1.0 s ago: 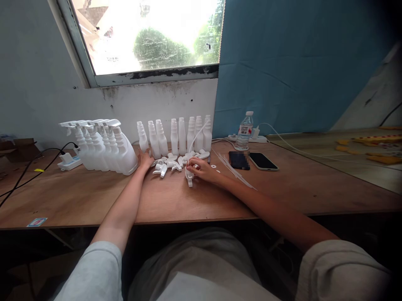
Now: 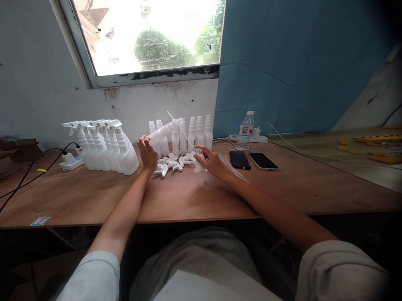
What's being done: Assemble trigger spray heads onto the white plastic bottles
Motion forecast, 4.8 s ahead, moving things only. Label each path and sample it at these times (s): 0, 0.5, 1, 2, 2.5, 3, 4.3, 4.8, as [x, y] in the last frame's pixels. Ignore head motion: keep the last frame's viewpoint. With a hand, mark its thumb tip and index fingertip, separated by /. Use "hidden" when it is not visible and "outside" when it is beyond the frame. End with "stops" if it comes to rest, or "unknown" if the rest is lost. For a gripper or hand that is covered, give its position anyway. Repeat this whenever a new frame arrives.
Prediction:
white plastic bottle: [161, 135] [161, 134] [163, 135] [166, 136] [166, 135] [166, 137] [193, 145] [200, 157]
white trigger spray head with tube: [200, 164] hidden hidden hidden hidden hidden [228, 132] [230, 126]
left hand: [148, 149]/[150, 138] [148, 149]/[150, 135] [149, 150]/[153, 136] [148, 150]/[153, 135] [148, 148]/[154, 134] [148, 150]/[155, 136] [182, 154]/[182, 143] [193, 166]/[191, 154]
right hand: [196, 156]/[194, 148] [226, 138]/[222, 132] [228, 139]/[224, 134] [230, 139]/[226, 134] [230, 139]/[226, 134] [230, 141]/[226, 137] [230, 136]/[222, 133] [229, 133]/[223, 130]

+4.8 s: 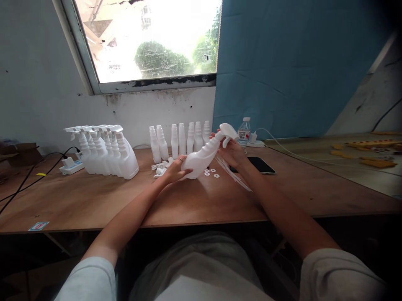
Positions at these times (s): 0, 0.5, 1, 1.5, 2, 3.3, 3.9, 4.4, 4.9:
white plastic bottle: [199, 161] [190, 163] [187, 164] [188, 166] [190, 168] [196, 168] [198, 168] [127, 169] [69, 170]
white trigger spray head with tube: [227, 132] [197, 125] [187, 127] [189, 127] [191, 129] [195, 128] [200, 127] [113, 131] [44, 135]
left hand: [192, 170]/[190, 159] [191, 144]/[183, 128] [191, 125]/[185, 125] [191, 125]/[183, 127] [193, 126]/[184, 128] [180, 109]/[187, 119] [191, 126]/[189, 128] unknown
right hand: [226, 139]/[220, 135] [199, 133]/[201, 130] [189, 137]/[183, 134] [188, 136]/[188, 137] [185, 137]/[188, 138] [184, 139]/[191, 139] [189, 139]/[194, 140] [190, 154]/[188, 159] [183, 181]/[186, 187]

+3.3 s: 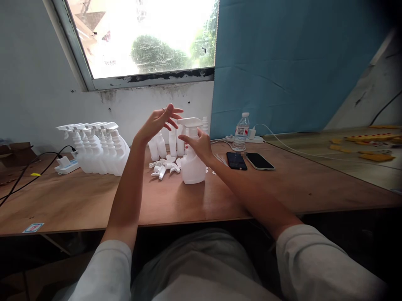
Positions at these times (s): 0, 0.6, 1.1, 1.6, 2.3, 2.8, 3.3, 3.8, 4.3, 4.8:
white plastic bottle: [193, 166] [195, 165] [123, 168] [62, 170] [65, 168] [69, 165] stops
white trigger spray head with tube: [191, 124] [196, 123] [106, 129] [33, 134] [40, 137] [46, 135] stops
white trigger spray head: hidden hidden hidden [161, 172] [161, 172] [161, 172] [161, 172] [162, 176] [179, 176] [178, 176]
small white ring washer: hidden hidden hidden hidden hidden hidden hidden [207, 165] [195, 166] [181, 172]
left hand: [175, 104]/[184, 115] [187, 122]/[185, 125] unknown
right hand: [180, 136]/[188, 136] [185, 136]/[192, 137] [187, 151]/[185, 157] [181, 179]/[183, 185] [179, 182]/[182, 187] [178, 181]/[182, 187] [192, 153]/[195, 159] [206, 167]/[206, 168] [197, 168]/[198, 168] [183, 174]/[180, 176]

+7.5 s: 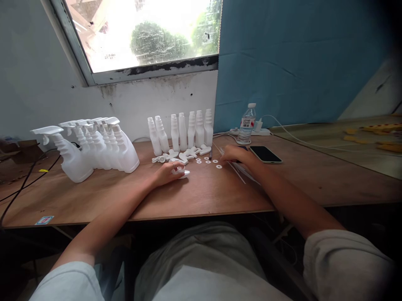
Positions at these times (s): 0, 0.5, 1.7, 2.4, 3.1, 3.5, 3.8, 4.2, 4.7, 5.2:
white trigger spray head: [182, 171] [181, 170] [192, 167] [192, 167] [193, 167] [192, 167] [191, 168] [189, 168] [188, 170] [198, 162]
thin white dip tube: [234, 169] [222, 167] hidden [200, 136] [199, 136] [195, 137] [187, 134] [183, 136] [185, 136] [174, 131]
left hand: [184, 174]/[184, 168] [183, 174]/[183, 167] [194, 172]/[192, 164] [195, 173]/[192, 164] [195, 173]/[192, 166] [195, 172]/[193, 166] [195, 173]/[193, 168] [193, 168]/[189, 169] [161, 145]/[150, 141] [153, 147]/[146, 142]
right hand: [222, 161]/[226, 161] [210, 150]/[215, 151] [198, 153]/[200, 156] [195, 150]/[192, 155] [193, 153]/[191, 157] [191, 157]/[191, 162] [190, 160]/[194, 165] [189, 161]/[194, 167] [190, 173]/[190, 164] [196, 157]/[193, 149]

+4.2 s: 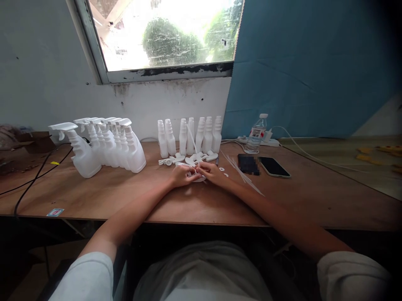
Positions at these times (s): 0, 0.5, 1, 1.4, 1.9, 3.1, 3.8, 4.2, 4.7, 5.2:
white trigger spray head: [195, 174] [194, 176] [206, 169] [205, 170] [205, 170] [169, 120] [173, 123] [186, 117] [245, 136] [232, 140]
thin white dip tube: [193, 142] [194, 143] [184, 137] [183, 138] [186, 140] [150, 95] [150, 108] [162, 92] [196, 128] [194, 133]
left hand: [199, 175]/[196, 175] [168, 148]/[158, 142] [160, 149]/[154, 143] [162, 150]/[157, 143] [163, 151]/[159, 143] [162, 152]/[157, 145] [160, 152]/[156, 145] [158, 151]/[154, 143] [157, 149]/[154, 140] [156, 148]/[153, 139]
right hand: [196, 168]/[201, 174] [196, 179]/[196, 170] [204, 165]/[201, 156] [204, 166]/[201, 156] [204, 165]/[201, 157] [165, 119]/[167, 117] [164, 124]/[170, 122] [173, 113]/[183, 114] [221, 129]/[234, 130] [211, 135]/[225, 134]

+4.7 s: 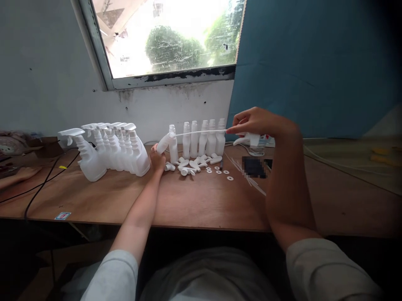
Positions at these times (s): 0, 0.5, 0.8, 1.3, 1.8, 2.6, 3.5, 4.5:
white plastic bottle: [163, 144] [166, 143] [167, 144] [189, 143] [187, 141] [206, 170] [205, 174] [205, 175]
white trigger spray head: [250, 139] [237, 144] [215, 142] [219, 132] [200, 107] [208, 133] stops
thin white dip tube: [200, 131] [198, 136] [193, 139] hidden hidden hidden hidden hidden
left hand: [161, 153]/[158, 144] [160, 152]/[157, 143] [162, 152]/[159, 141] [180, 153]/[175, 142] [187, 154]/[180, 146] [207, 143]/[202, 122] [209, 131]/[201, 131] [211, 131]/[202, 131]
right hand: [226, 132]/[238, 133] [216, 138]/[230, 138] [199, 136]/[205, 138] [204, 122]/[207, 126] [209, 117]/[207, 114] [210, 143]/[209, 136] stops

